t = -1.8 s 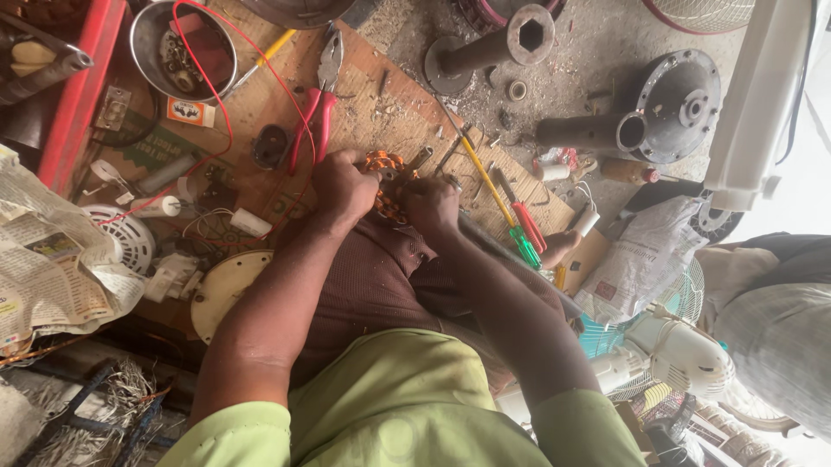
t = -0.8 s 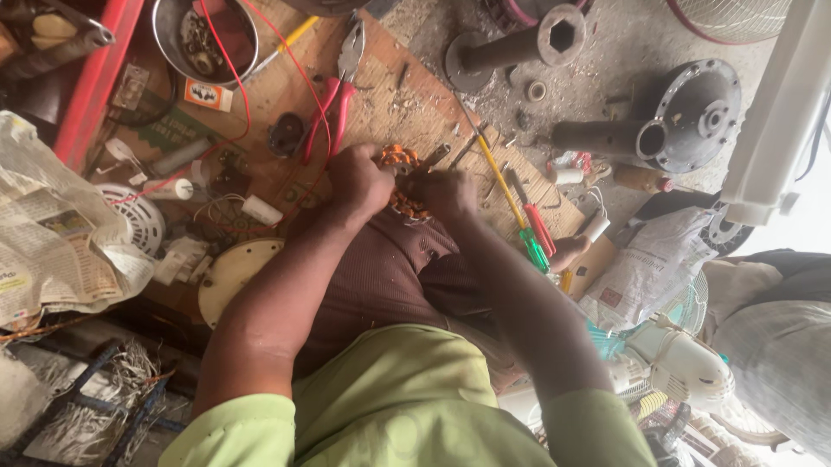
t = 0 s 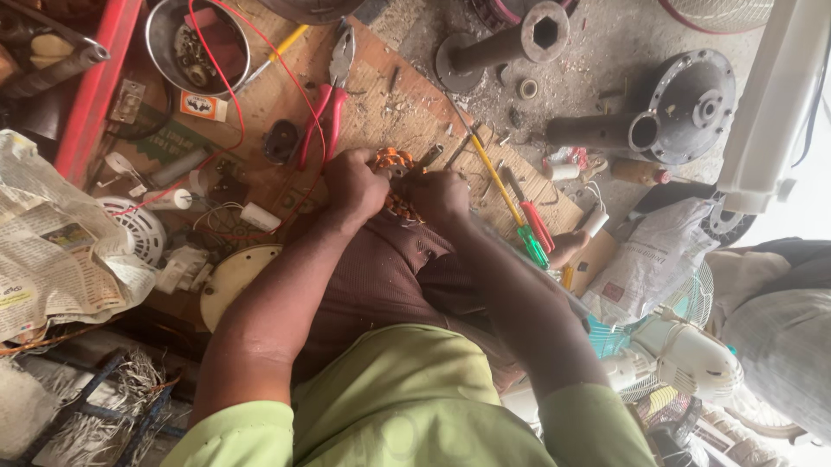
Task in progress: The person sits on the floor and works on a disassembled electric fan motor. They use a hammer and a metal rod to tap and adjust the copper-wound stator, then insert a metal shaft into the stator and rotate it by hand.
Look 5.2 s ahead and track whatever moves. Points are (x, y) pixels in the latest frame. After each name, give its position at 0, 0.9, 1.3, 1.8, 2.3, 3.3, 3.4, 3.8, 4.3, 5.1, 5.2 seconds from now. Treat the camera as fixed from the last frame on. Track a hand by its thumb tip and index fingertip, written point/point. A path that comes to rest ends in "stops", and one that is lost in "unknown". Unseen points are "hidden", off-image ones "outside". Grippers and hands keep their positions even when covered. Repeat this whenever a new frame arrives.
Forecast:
copper-wound stator with shaft: (396, 184) (396, 185) (399, 185) (399, 184) (398, 184) (396, 185) (396, 184) (391, 177) (388, 170) (380, 164) (380, 164)
left hand: (390, 170)/(375, 152) (390, 170)/(374, 152) (390, 168)/(376, 153) (392, 167)/(377, 151) (385, 165)/(374, 150) (389, 167)/(372, 150) (389, 167)/(371, 149) (389, 152)/(376, 138) (382, 142)/(373, 126) (443, 181)/(454, 176) (442, 175)/(453, 169)
right hand: (390, 178)/(400, 187) (401, 182)/(408, 189) (403, 194)/(406, 185) (400, 187)/(405, 182) (397, 207)/(408, 201) (404, 180)/(401, 181) (405, 181)/(402, 179) (413, 192)/(417, 187) (387, 166)/(390, 166) (455, 174)/(453, 154) (454, 176)/(449, 162)

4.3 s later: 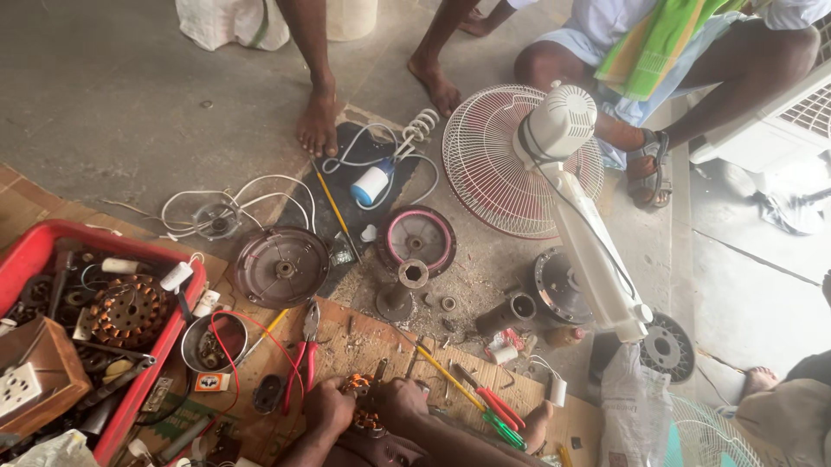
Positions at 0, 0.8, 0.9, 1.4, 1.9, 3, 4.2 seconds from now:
left hand: (357, 382)/(349, 372) (409, 398)/(420, 392) (408, 393)/(417, 386) (392, 419)/(406, 407) (386, 396)/(404, 383) (407, 409)/(411, 405) (399, 404)/(404, 401)
right hand: (366, 402)/(370, 402) (418, 389)/(412, 373) (419, 391)/(412, 381) (416, 413)/(409, 401) (395, 410)/(396, 408) (413, 392)/(415, 404) (436, 383)/(433, 344)

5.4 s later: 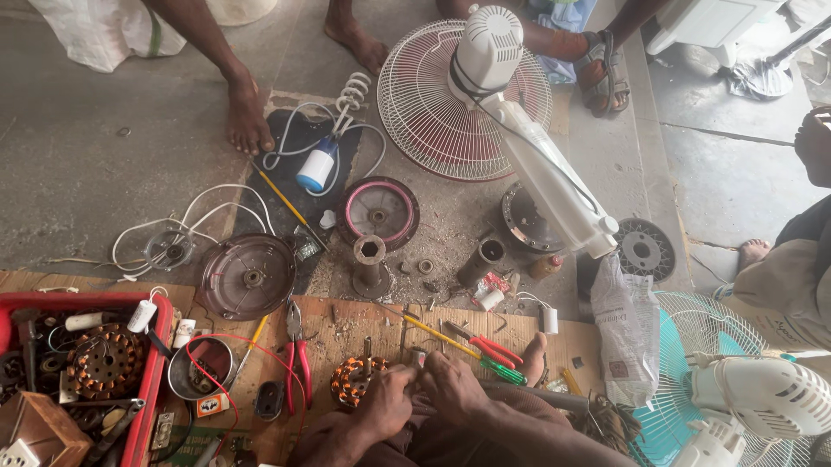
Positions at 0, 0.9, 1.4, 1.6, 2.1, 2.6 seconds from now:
left hand: (413, 384)/(415, 386) (406, 378)/(415, 372) (413, 348)/(418, 338) unknown
right hand: (426, 374)/(433, 375) (420, 368)/(421, 362) (420, 345)/(417, 344) (427, 350)/(425, 346) (410, 368)/(408, 359) (410, 385)/(417, 370)

